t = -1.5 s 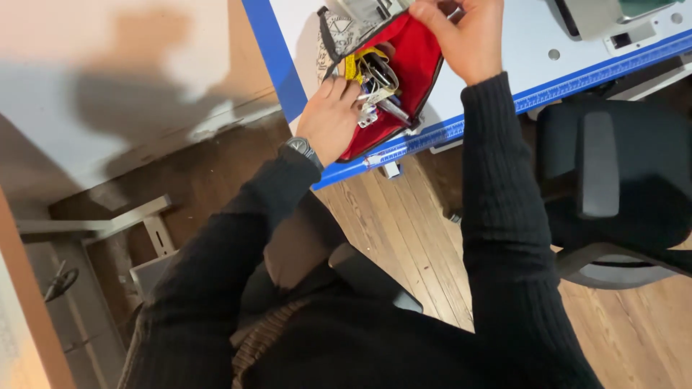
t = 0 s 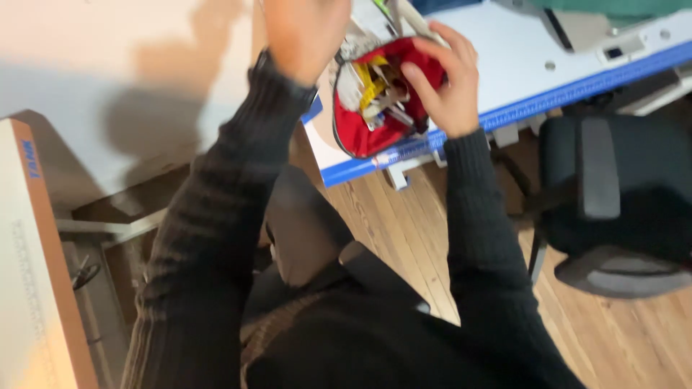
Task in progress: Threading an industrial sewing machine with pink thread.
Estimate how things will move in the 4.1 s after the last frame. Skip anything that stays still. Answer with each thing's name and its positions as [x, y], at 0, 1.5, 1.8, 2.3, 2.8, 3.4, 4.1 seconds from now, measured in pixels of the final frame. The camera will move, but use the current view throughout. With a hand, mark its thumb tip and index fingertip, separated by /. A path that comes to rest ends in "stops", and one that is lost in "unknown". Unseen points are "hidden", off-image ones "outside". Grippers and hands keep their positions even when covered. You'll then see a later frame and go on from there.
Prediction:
right hand: [403, 77]/[414, 50] outside outside outside outside outside outside

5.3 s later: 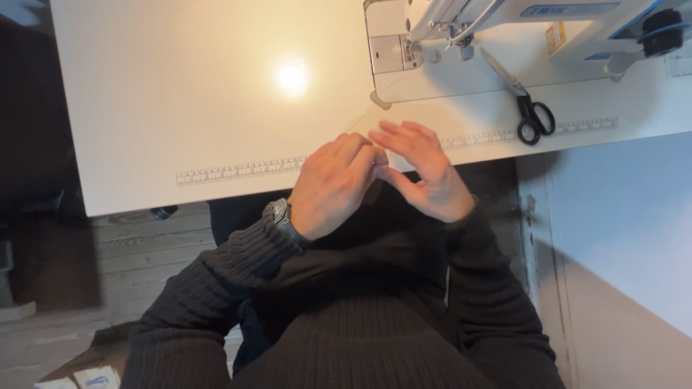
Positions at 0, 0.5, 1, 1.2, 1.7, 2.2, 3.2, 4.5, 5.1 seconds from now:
pink needle thread: [362, 115] [362, 115] [362, 115] [362, 115] [364, 124] [400, 95] [381, 45] [358, 55] [364, 57]
bobbin thread tail: hidden [398, 71] [372, 53] [364, 53] stops
left hand: [376, 169]/[373, 159] [399, 79]/[389, 74] [345, 40]/[339, 42] [334, 46]/[326, 32] [332, 39]/[316, 22] [378, 90]/[373, 60] [383, 76]/[386, 68] [351, 59]/[348, 60] [374, 76]/[379, 76]
right hand: [383, 171]/[380, 135] [409, 126]/[417, 118] [415, 126]/[422, 120] [418, 127]/[424, 120] [356, 156]/[352, 139] [415, 110]/[411, 110] [439, 92]/[427, 88] [387, 86]/[387, 87] [387, 85]/[373, 83]

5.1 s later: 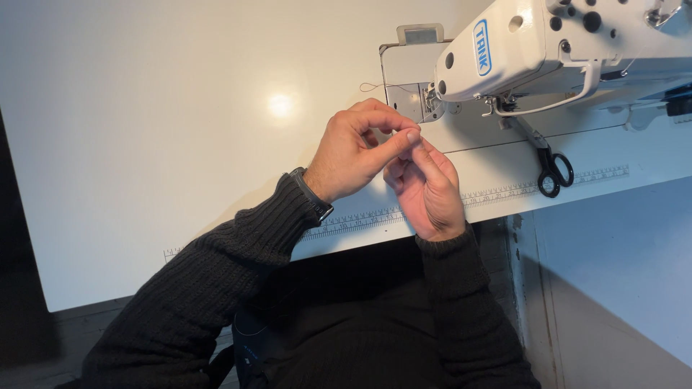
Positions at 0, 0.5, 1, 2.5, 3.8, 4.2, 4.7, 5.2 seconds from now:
pink needle thread: [417, 131] [417, 137] [429, 102] [428, 114] [436, 118] stops
left hand: [411, 136]/[413, 132] [407, 144]/[401, 137] [417, 103]/[409, 105] [407, 97]/[403, 96] [410, 101]/[405, 100] stops
right hand: [419, 141]/[400, 135] [431, 143]/[421, 138] [445, 107]/[450, 99] [427, 99]/[432, 89] [436, 107]/[442, 98] stops

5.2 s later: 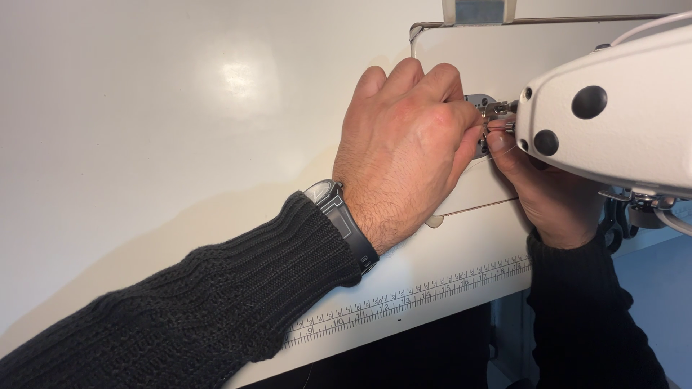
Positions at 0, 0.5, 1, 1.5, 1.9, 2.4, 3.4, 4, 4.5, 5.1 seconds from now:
pink needle thread: [493, 152] [500, 155] [511, 157] [521, 153] [526, 154] [541, 140] [558, 139] [566, 143] [569, 141] [572, 137]
left hand: [475, 135]/[465, 126] [480, 136]/[466, 132] [487, 136]/[466, 135] [488, 132]/[469, 133] [455, 133]/[464, 131] [455, 120]/[453, 124] [481, 120]/[461, 137] [486, 121]/[467, 141] [491, 116]/[469, 140] [495, 110]/[470, 138]
right hand: [496, 138]/[506, 119] [505, 138]/[517, 118] [512, 139]/[524, 124] [520, 137]/[535, 116] [524, 133]/[540, 114] [529, 133]/[555, 113] [537, 148]/[581, 113] [548, 148]/[604, 106] [549, 142]/[594, 108] [552, 144]/[591, 110]

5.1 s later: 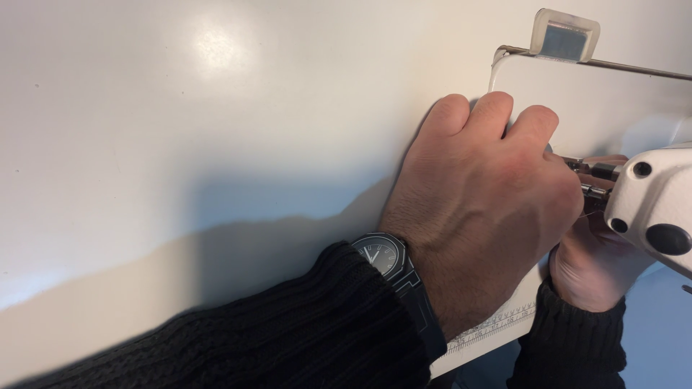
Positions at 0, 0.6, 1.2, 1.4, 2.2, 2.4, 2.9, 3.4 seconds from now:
pink needle thread: [591, 213] [592, 215] [585, 213] [582, 213] [584, 213] [582, 215] [575, 217] [564, 219]
left hand: [547, 194]/[517, 217] [545, 193]/[520, 212] [538, 187]/[516, 207] [543, 191]/[517, 207] [534, 203]/[509, 216] [536, 203]/[507, 218] [539, 198]/[512, 211] [531, 209]/[516, 213]
right hand: [548, 199]/[586, 174] [549, 196]/[588, 174] [550, 200]/[604, 166] [545, 200]/[600, 161] [549, 198]/[595, 170] [553, 195]/[590, 170] [551, 195]/[570, 183] [549, 194]/[578, 175]

